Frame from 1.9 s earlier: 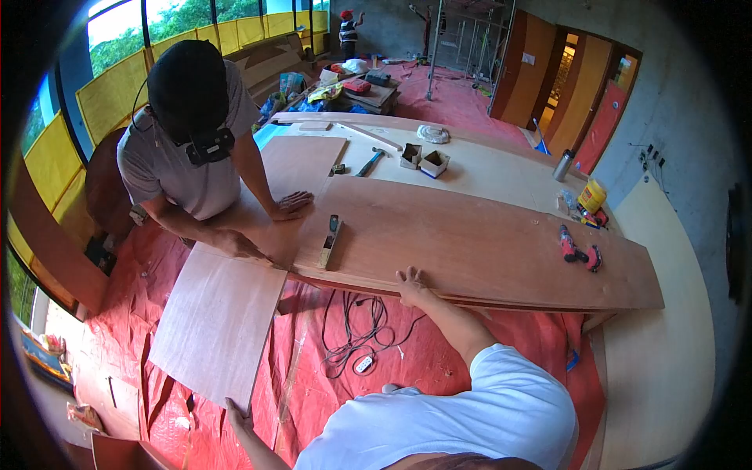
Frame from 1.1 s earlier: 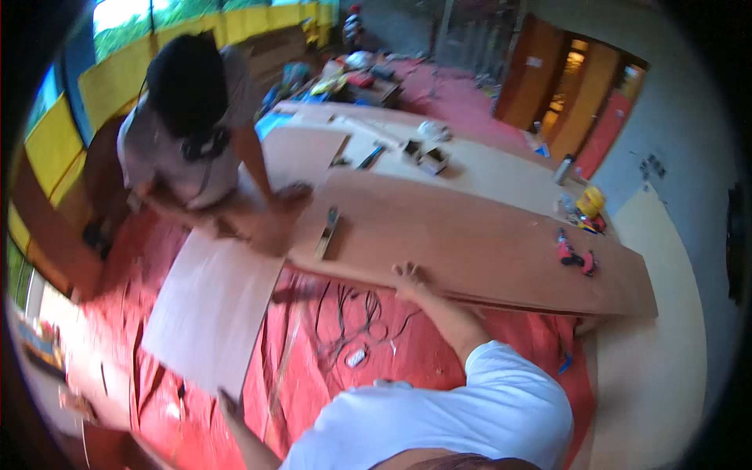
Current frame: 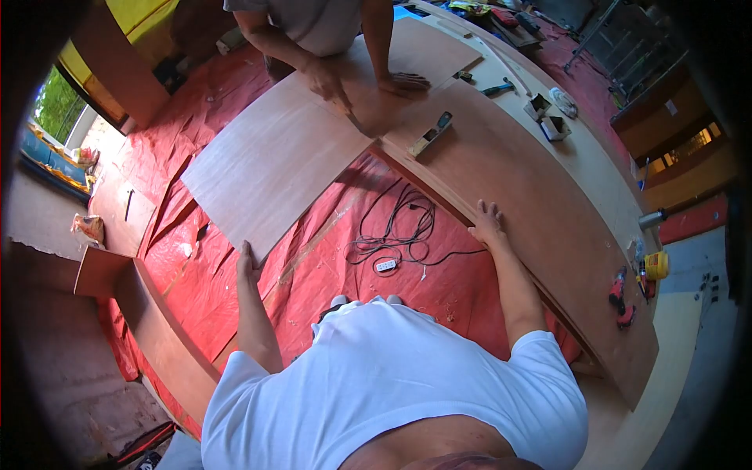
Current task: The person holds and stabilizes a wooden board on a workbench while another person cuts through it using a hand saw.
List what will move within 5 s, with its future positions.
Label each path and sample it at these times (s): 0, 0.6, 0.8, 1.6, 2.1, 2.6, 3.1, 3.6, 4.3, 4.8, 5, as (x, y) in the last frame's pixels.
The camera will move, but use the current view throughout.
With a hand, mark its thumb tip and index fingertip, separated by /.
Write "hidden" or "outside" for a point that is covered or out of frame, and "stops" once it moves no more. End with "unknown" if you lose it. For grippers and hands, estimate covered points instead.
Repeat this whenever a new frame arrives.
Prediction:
light plywood board: (323, 126) (333, 112) (333, 110) (336, 109) stops

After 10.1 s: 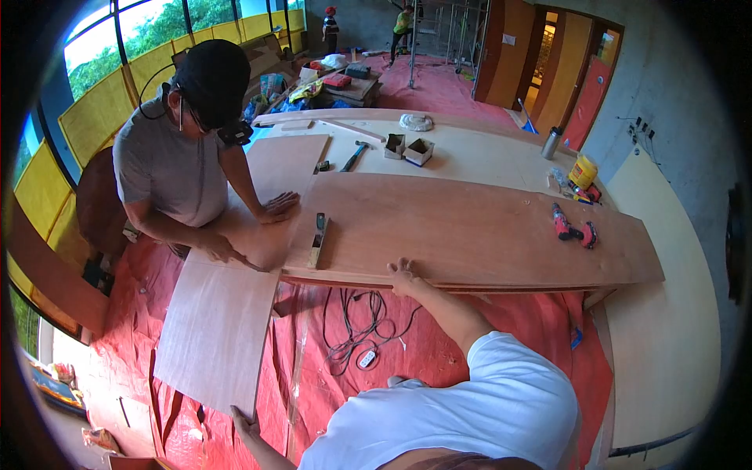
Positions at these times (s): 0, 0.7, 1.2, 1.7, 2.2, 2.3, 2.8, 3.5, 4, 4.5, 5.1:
light plywood board: (241, 258) (241, 258) (241, 257) (242, 258) (239, 258) (239, 258) (240, 263) (237, 265) (238, 270) (227, 288) (229, 294)

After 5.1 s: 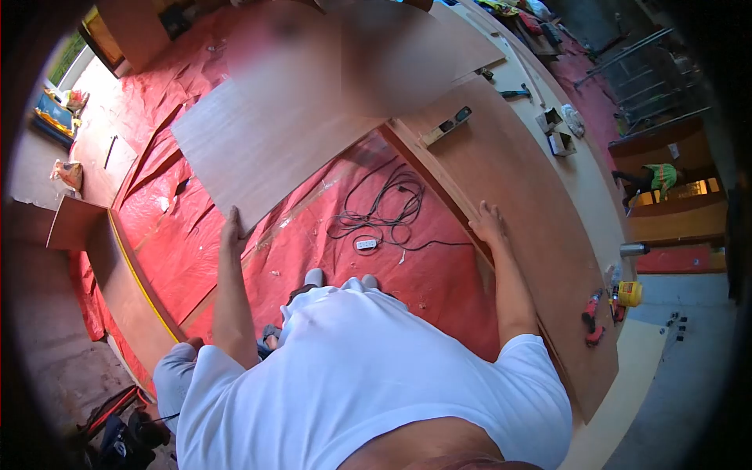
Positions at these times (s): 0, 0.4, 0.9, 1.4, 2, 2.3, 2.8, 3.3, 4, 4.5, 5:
light plywood board: (323, 100) (325, 106) (333, 91) (330, 92) (324, 91) (324, 91) (313, 97) (311, 97) (311, 109) (301, 114) (301, 115)
right hand: (473, 223)/(486, 201) (441, 143)/(443, 133) (405, 107)/(404, 100) (406, 106)/(404, 101) (405, 108)/(402, 101) (406, 107)/(404, 102) (399, 96)/(409, 88) (399, 92)/(408, 85) (403, 96)/(412, 93) stops

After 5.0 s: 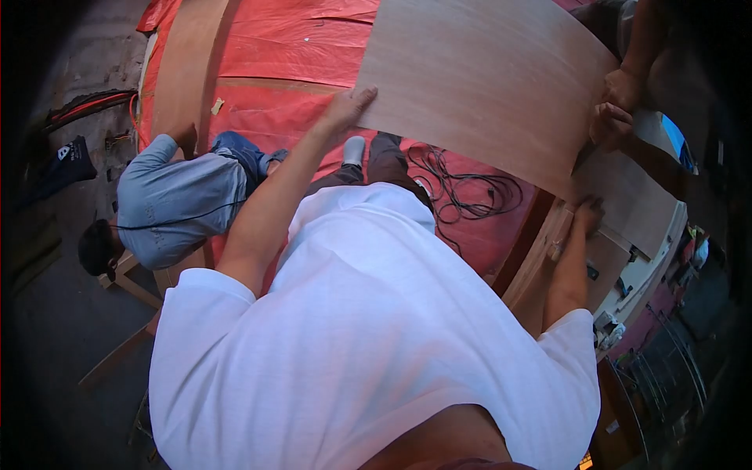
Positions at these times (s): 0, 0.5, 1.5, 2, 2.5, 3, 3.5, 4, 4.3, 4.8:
light plywood board: (531, 100) (537, 103) (539, 89) (539, 88) (559, 103) (573, 123) (572, 115) (549, 90) stops

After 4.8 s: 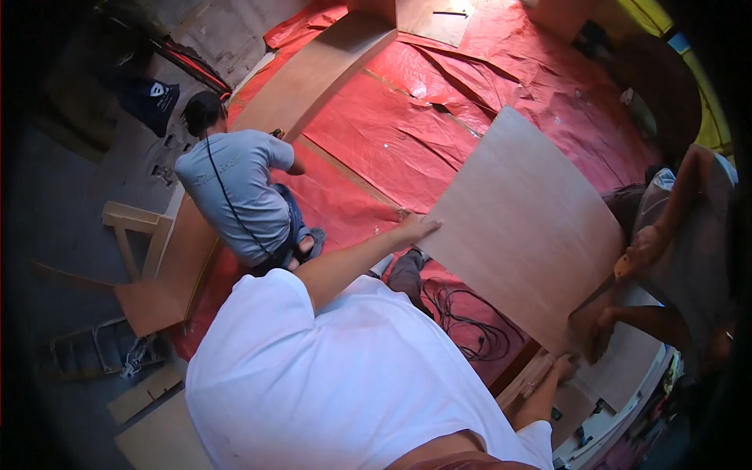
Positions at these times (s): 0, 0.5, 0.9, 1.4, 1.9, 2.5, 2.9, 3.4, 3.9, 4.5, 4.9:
light plywood board: (559, 261) (568, 258) (572, 259) (574, 263) (575, 272) (576, 271) (574, 269) (576, 266) (575, 272) (577, 280) (580, 284)
left hand: (442, 223)/(443, 225) (441, 218)/(443, 223) (441, 223)/(441, 228) (443, 223)/(444, 228) (439, 224)/(439, 229) (439, 224)/(439, 229) (437, 224)/(438, 228) (437, 224)/(439, 228) (437, 222)/(438, 223) (435, 219)/(438, 223) (458, 189)/(461, 195)

